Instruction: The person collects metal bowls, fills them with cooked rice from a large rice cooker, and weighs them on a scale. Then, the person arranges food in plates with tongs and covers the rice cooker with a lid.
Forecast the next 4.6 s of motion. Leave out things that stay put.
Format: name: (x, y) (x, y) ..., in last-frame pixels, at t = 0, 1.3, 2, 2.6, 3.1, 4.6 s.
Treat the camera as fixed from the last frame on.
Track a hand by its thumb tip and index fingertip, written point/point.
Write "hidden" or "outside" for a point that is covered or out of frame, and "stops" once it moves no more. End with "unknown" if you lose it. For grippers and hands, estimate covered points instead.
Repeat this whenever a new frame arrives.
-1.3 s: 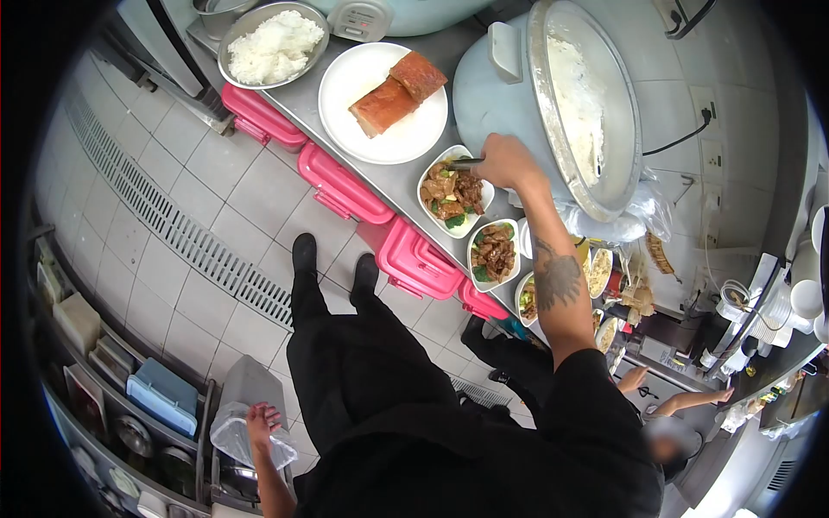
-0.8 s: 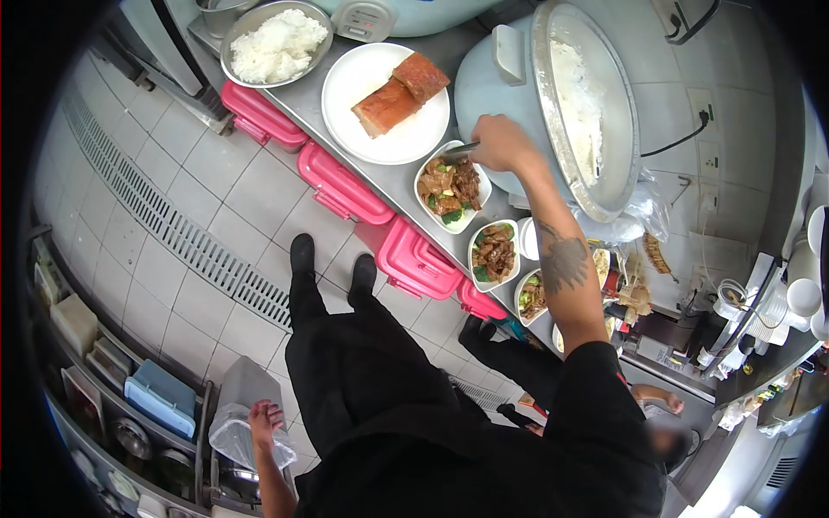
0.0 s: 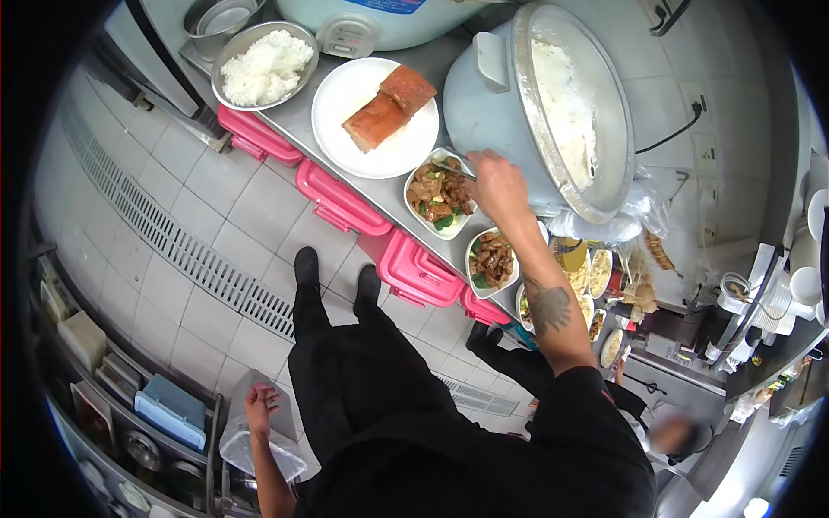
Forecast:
metal tongs: (455, 170) (461, 177) (481, 155) (206, 318) (186, 302) (128, 256)
metal bowl of rice: (264, 66) (264, 66) (264, 66) (264, 66) (264, 66) (171, 190)
large steel rice cooker lid: hidden hidden hidden outside outside (608, 111)
left hand: (262, 384)/(267, 384) (262, 395)/(267, 395) (260, 395)/(265, 395) (188, 319)/(210, 301) (170, 261)/(174, 268) (145, 230)/(144, 224)
right hand: (473, 179)/(474, 156) (470, 187)/(481, 176) (484, 176)/(501, 157) (207, 326)/(203, 287) outside (637, 97)/(659, 91)

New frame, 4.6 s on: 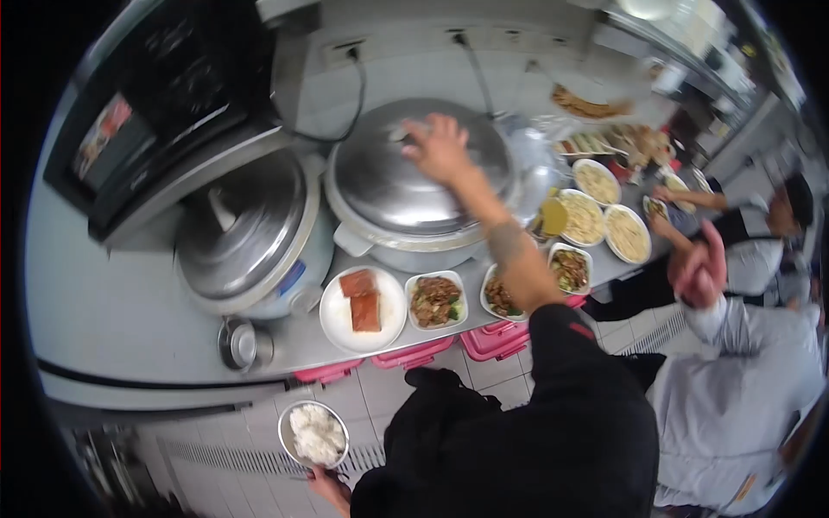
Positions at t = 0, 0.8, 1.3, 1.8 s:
metal tongs: (319, 478) (359, 454) (423, 443) (518, 372)
metal bowl of rice: (313, 435) (418, 463) (491, 492) outside
left hand: (317, 461)/(315, 459) (381, 464)/(384, 458) (421, 456)/(417, 446) (501, 379)/(519, 336)
right hand: (409, 147)/(410, 120) (441, 493)/(442, 488) (501, 513)/(500, 509) outside

